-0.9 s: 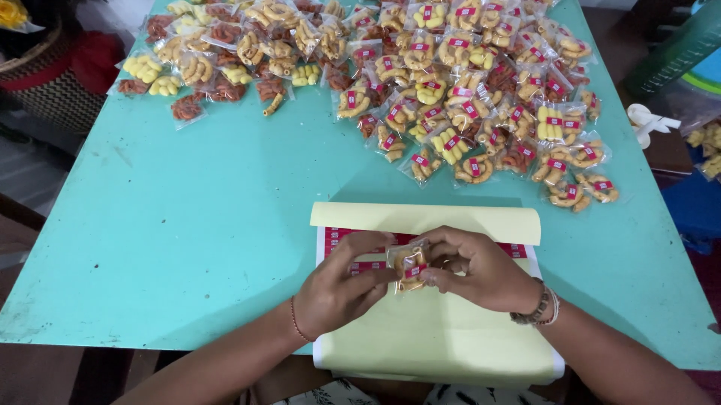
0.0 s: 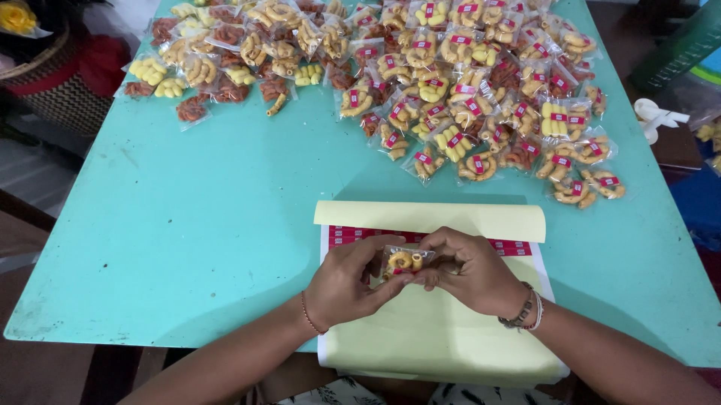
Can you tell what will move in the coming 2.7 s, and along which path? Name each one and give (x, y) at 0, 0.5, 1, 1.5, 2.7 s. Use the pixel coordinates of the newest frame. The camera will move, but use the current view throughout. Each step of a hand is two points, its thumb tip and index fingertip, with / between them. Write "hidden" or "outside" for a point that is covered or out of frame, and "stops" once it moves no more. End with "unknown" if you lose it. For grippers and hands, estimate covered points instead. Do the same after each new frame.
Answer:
clear snack packet of tan curls with a red sticker: (406, 264) (406, 265) (407, 263) (443, 242) hidden
left hand: (402, 279)/(400, 243) (400, 270)/(404, 244) (393, 269)/(405, 242) (373, 272)/(394, 244) (276, 148)/(279, 127)
right hand: (417, 278)/(418, 257) (417, 276)/(416, 256) (419, 276)/(418, 256) (451, 241)/(450, 225) (492, 109)/(500, 99)

